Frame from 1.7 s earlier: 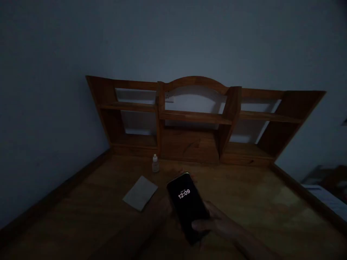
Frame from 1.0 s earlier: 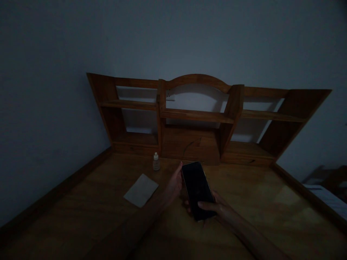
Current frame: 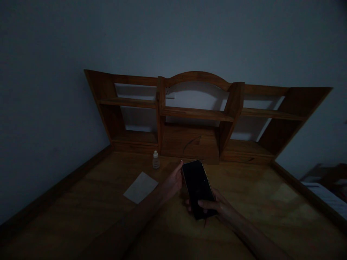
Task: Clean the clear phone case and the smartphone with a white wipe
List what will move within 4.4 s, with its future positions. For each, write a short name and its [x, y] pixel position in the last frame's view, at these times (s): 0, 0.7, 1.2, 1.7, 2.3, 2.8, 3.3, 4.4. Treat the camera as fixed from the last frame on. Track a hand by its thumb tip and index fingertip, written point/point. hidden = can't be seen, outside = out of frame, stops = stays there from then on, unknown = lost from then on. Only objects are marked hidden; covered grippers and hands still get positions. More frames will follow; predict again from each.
black smartphone: [199, 189] [199, 186] [205, 185] [212, 194] [217, 199] [217, 198] [217, 211] [217, 197]
clear phone case: [199, 189] [199, 186] [205, 185] [212, 194] [216, 199] [216, 198] [217, 211] [216, 197]
left hand: [184, 161]/[195, 168] [184, 163]/[199, 176] [205, 215]/[213, 189] [205, 238]/[220, 217] [205, 242]/[221, 221] [204, 243]/[219, 222] [205, 239]/[218, 221] [211, 229]/[221, 217]
right hand: [199, 203]/[192, 192] [199, 199]/[193, 187] [211, 177]/[205, 179] [219, 170]/[214, 174] [222, 167]/[220, 178] [224, 168]/[221, 180] [219, 170]/[219, 185] unknown

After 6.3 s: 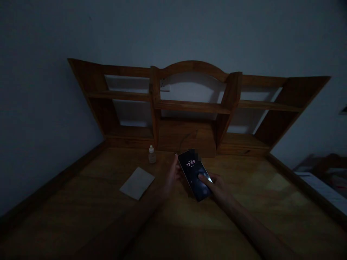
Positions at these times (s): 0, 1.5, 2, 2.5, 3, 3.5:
black smartphone: [195, 175] [196, 175] [196, 177] [199, 177] [199, 178] [209, 176]
clear phone case: [195, 176] [195, 176] [195, 178] [194, 179] [191, 180] [187, 181]
left hand: [177, 156]/[187, 167] [183, 161]/[185, 157] [184, 162]/[185, 159] [187, 162]/[186, 161] [188, 164]/[186, 161] [184, 165]/[184, 157]
right hand: [199, 175]/[197, 181] [200, 174]/[196, 178] [199, 177]/[200, 162] [196, 180]/[201, 164] [199, 176]/[199, 169] [211, 166]/[207, 166]

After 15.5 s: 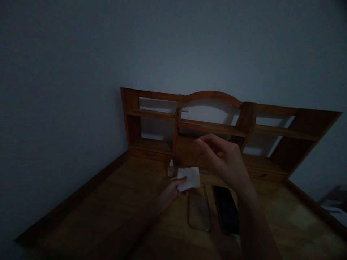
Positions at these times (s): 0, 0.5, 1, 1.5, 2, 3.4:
white wipe: [189, 178] [210, 182] [210, 182] [198, 194] [199, 196] [202, 191]
left hand: [187, 178]/[189, 179] [206, 180]/[206, 178] [194, 189]/[192, 182] [189, 192]/[189, 187] [193, 192]/[188, 189] [198, 181]/[212, 189]
right hand: [198, 142]/[196, 146] [211, 177]/[210, 183] [213, 189]/[208, 186] [207, 205]/[197, 194] [208, 207]/[195, 196] [211, 204]/[198, 190]

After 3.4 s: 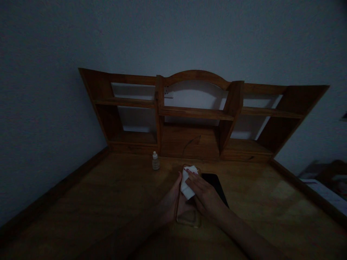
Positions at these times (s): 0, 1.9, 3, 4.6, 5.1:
clear phone case: [189, 196] [182, 188] [185, 190] hidden [194, 198]
white wipe: [189, 182] [180, 195] [184, 187] [189, 176] [189, 176]
left hand: [183, 172]/[199, 179] [175, 167]/[184, 165] [182, 169]/[196, 175] unknown
right hand: [198, 194]/[184, 181] [188, 209]/[172, 198] [192, 199]/[179, 186] [197, 186]/[187, 173] [194, 187]/[186, 172]

